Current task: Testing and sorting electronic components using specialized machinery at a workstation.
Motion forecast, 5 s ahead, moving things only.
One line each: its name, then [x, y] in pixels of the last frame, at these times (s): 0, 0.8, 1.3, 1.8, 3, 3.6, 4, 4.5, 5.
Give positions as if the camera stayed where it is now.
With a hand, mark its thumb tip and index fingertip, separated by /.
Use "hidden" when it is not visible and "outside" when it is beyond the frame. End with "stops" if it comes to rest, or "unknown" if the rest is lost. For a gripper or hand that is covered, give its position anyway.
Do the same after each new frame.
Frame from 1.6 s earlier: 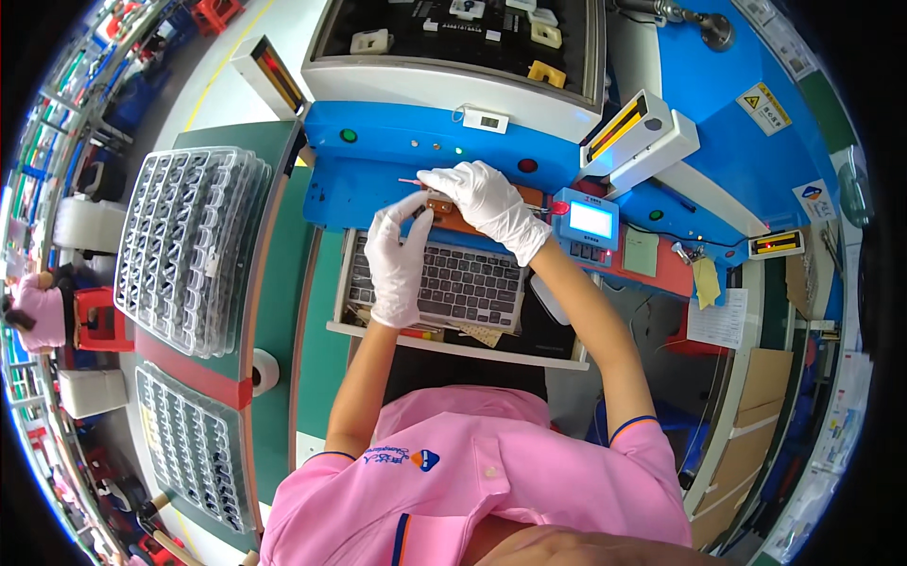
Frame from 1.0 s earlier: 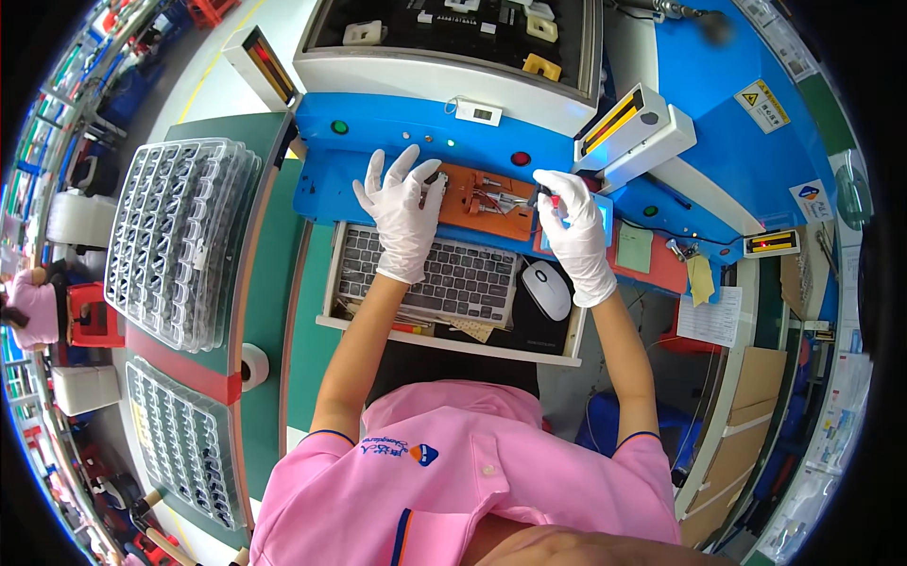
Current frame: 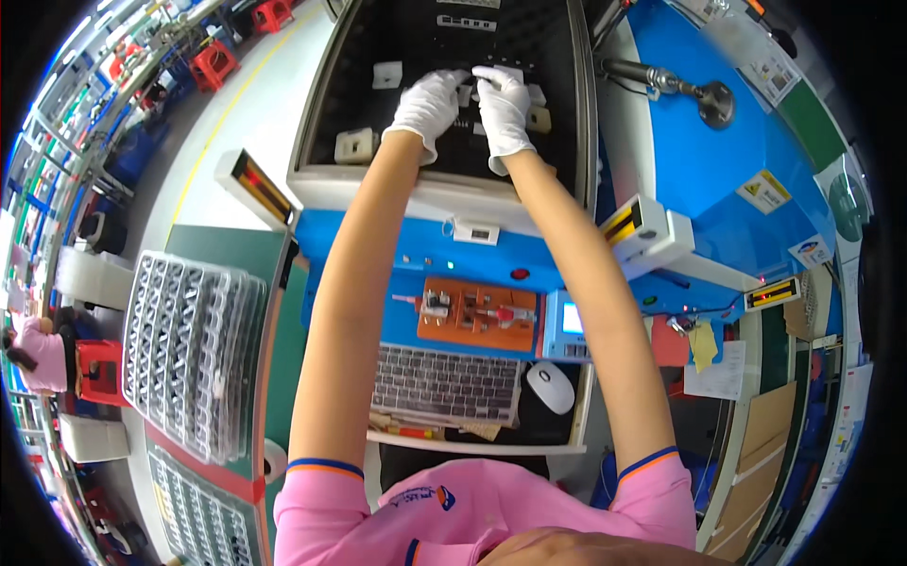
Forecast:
small black earbud: [473, 81] [462, 88] [454, 94] [454, 94] hidden hidden hidden hidden hidden
left hand: [452, 89]/[463, 79] [442, 60]/[438, 45] [427, 263]/[422, 257] [414, 259]/[409, 252] [167, 384]/[161, 390] unknown
right hand: [474, 78]/[471, 68] [451, 95]/[456, 74] [511, 268]/[527, 245] [510, 267]/[523, 248] [519, 294]/[523, 293] [513, 295]/[531, 298] [510, 298]/[533, 305] [501, 311]/[529, 318] [444, 443]/[452, 440]

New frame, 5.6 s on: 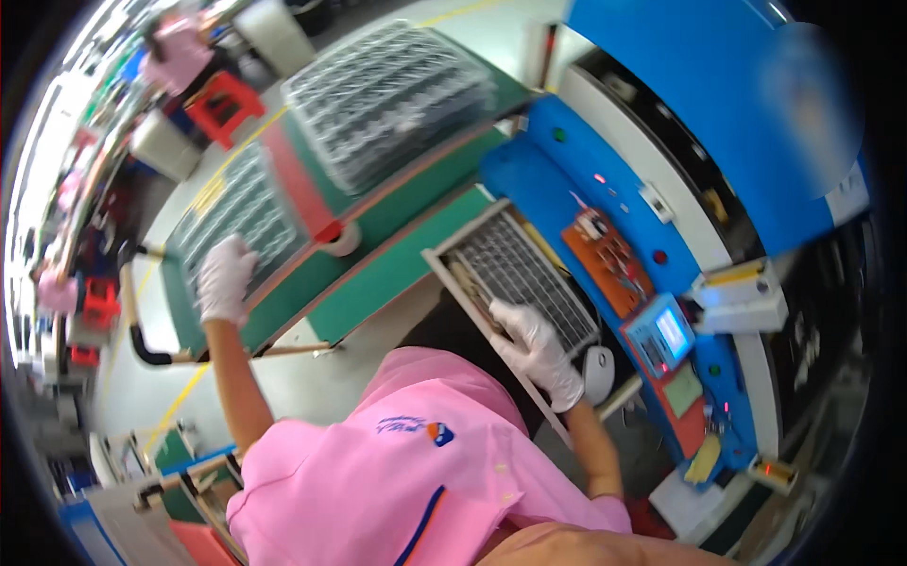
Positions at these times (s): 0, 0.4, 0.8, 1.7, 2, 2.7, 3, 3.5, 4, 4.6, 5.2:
small black earbud: hidden hidden hidden hidden hidden hidden hidden hidden hidden [577, 184] [530, 225]
small black earbud: [592, 224] [592, 224] [592, 224] [608, 250] [613, 259] [711, 130] [709, 128] [705, 124] [700, 120] [700, 120] hidden
red-handled toggle clamp lever: hidden hidden [656, 300] [635, 284] [631, 283] [622, 280] stops
left hand: [249, 258]/[244, 258] [239, 259]/[234, 246] [318, 202]/[329, 175] [591, 230]/[601, 217] [593, 228]/[611, 207] [691, 123]/[701, 127] [701, 83]/[708, 71] [687, 100]/[694, 84] [600, 184]/[607, 177] [570, 185]/[583, 169] [524, 217]/[532, 205]
right hand: [504, 335]/[503, 308] [601, 268]/[610, 252] [611, 251]/[617, 238] [647, 303]/[656, 283] [612, 269]/[618, 250] [705, 129]/[709, 124] [692, 119]/[695, 114] [693, 127]/[692, 120] [650, 254]/[667, 250] [597, 271]/[607, 252] [590, 231]/[594, 224]

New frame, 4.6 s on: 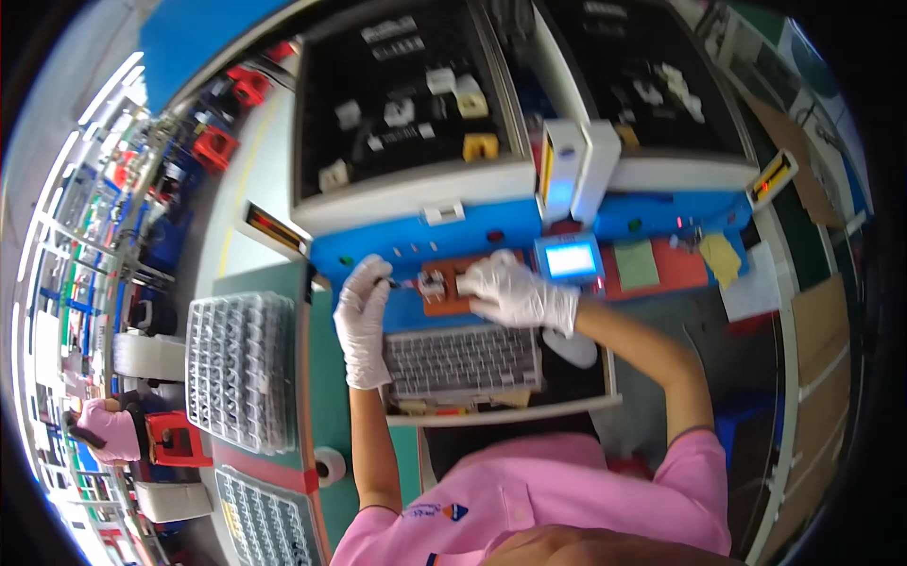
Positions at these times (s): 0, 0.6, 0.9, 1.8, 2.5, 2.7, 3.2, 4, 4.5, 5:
small black earbud: [385, 282] [394, 345] [404, 290] [426, 284] stops
small black earbud: [432, 283] hidden hidden [520, 266] [521, 270] [520, 271] [479, 289] hidden hidden hidden
left hand: [385, 285]/[378, 264] [386, 344]/[385, 326] [412, 296]/[403, 282] [437, 281]/[430, 268] [452, 286]/[441, 268] [450, 287]/[440, 267] [448, 301]/[437, 264] [657, 91]/[648, 60] [650, 62]/[648, 53] [611, 279]/[608, 266]
right hand: [475, 299]/[463, 282] [439, 284]/[435, 277] [429, 283]/[430, 271] [524, 276]/[512, 252] [528, 277]/[516, 257] [526, 278]/[515, 257] [480, 295]/[465, 280] [651, 90]/[654, 83] [635, 86]/[636, 79] [654, 91]/[643, 67]

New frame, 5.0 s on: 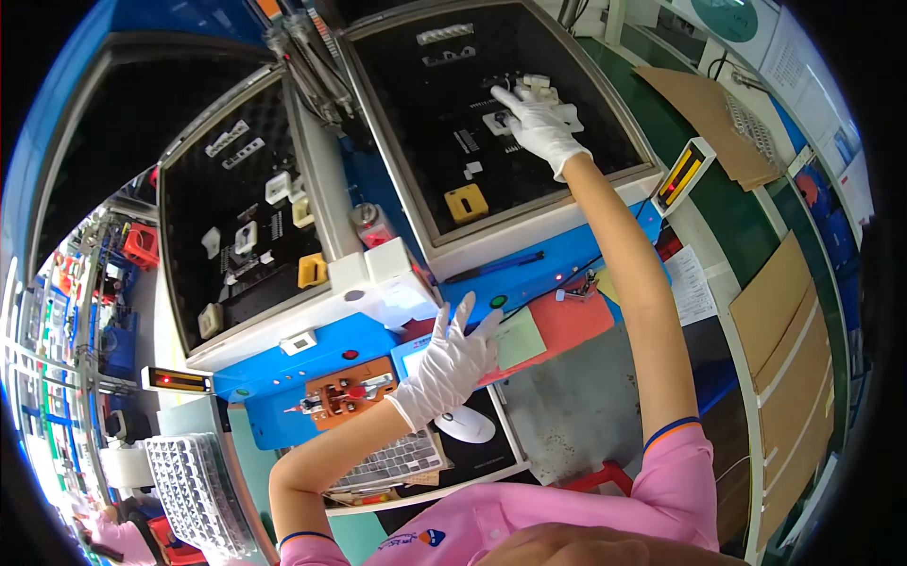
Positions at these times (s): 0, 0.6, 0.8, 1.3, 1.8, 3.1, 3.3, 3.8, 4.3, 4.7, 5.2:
small black earbud: [312, 402] [312, 402] [312, 402] [312, 402] [312, 402] hidden hidden hidden hidden [350, 397] [262, 194]
small black earbud: hidden hidden hidden hidden [398, 488] [308, 404] stops
red-handled toggle clamp lever: [360, 391] [360, 391] [360, 391] [360, 391] hidden hidden [362, 394] [372, 386] [376, 382] [373, 385] [369, 389]
left hand: [490, 358]/[486, 343] [483, 332]/[492, 308] [498, 345]/[506, 318] [505, 500]/[510, 486] [409, 490]/[413, 481] [324, 397]/[310, 388] [326, 393]/[312, 384] [328, 392]/[319, 387] [328, 392]/[335, 384] [305, 391]/[292, 374] [252, 226]/[259, 210]
right hand: [516, 114]/[498, 88] [617, 243]/[647, 213] [618, 242]/[660, 214] [423, 434]/[487, 328] [358, 428]/[345, 403] [329, 388]/[311, 380] [365, 383]/[345, 377] [387, 381]/[370, 376] [391, 380]/[373, 374] [347, 399]/[331, 393] [252, 203]/[249, 191]

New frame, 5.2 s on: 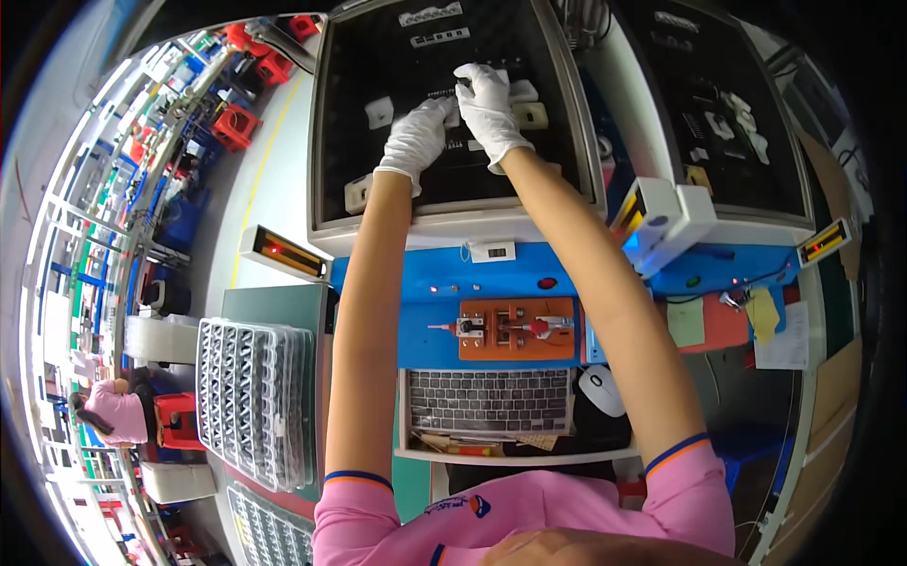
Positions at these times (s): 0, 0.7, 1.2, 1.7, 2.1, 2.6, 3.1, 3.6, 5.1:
small black earbud: [465, 82] [453, 101] [442, 117] [442, 117] [442, 117] hidden hidden hidden hidden
small black earbud: hidden hidden hidden [422, 291] [418, 361] [442, 341] [462, 326] [473, 326] [471, 327]
small black earbud: [471, 327] [471, 327] [471, 327] [471, 327] [471, 327] hidden hidden hidden [775, 171]
red-handled toggle clamp lever: [540, 327] [540, 327] [540, 327] [540, 327] [540, 327] [540, 327] [562, 320] [558, 320] [538, 329]
left hand: [438, 111]/[450, 98] [395, 125]/[385, 106] [442, 279]/[444, 273] [418, 288]/[421, 276] [421, 363]/[416, 344] [453, 342]/[442, 324] [471, 319]/[467, 306] [484, 321]/[478, 305] [729, 323]/[765, 288]
right hand: [452, 85]/[453, 72] [450, 114]/[442, 96] [547, 271]/[550, 259] [523, 315]/[516, 306] [556, 317]/[551, 310] [473, 322]/[455, 310] [589, 337]/[582, 326] [585, 336]/[579, 324] [771, 174]/[778, 158]

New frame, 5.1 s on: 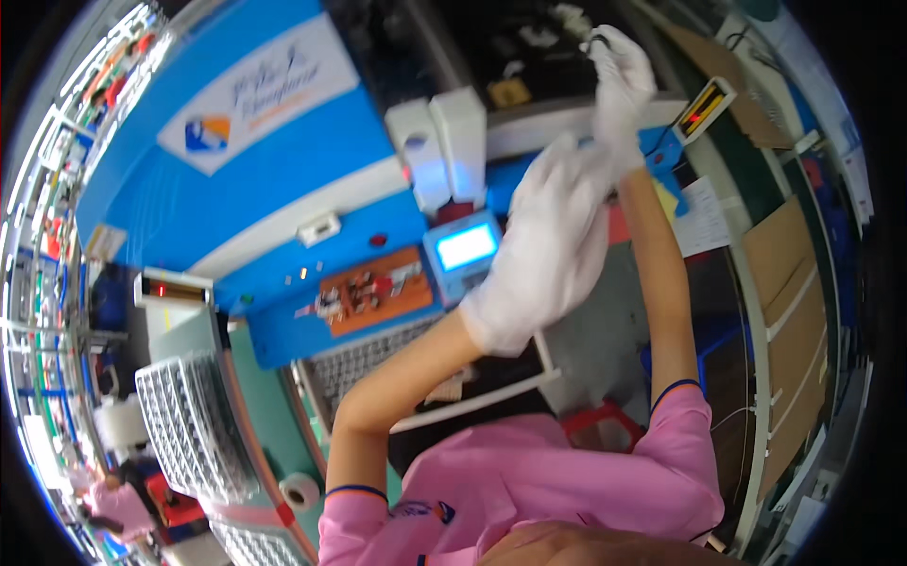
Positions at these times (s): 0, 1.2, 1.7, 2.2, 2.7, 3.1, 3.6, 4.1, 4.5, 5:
small black earbud: [329, 303] [329, 303] [329, 303] [329, 303] [329, 303] [329, 303] [329, 303] [329, 303] [353, 283] [393, 253]
small black earbud: hidden hidden hidden hidden hidden [319, 367] [317, 371] [338, 369] [326, 333] [332, 296]
small black earbud: [587, 47] hidden hidden [541, 34] [541, 34] [541, 34] hidden hidden hidden hidden
left hand: [578, 214]/[604, 163] outside [519, 243]/[517, 227] [512, 238]/[523, 216] [525, 245]/[531, 227] [310, 365]/[305, 348] [315, 379]/[310, 362] [346, 377]/[337, 359] [333, 337]/[321, 321] [338, 295]/[328, 285]
right hand: [591, 54]/[595, 35] [535, 30]/[533, 24] [535, 39]/[525, 24] [636, 159]/[661, 131] [646, 174]/[674, 149] [421, 291]/[402, 278] [378, 306]/[349, 291] [364, 300]/[342, 292] [342, 296]/[327, 291] [405, 257]/[384, 245]

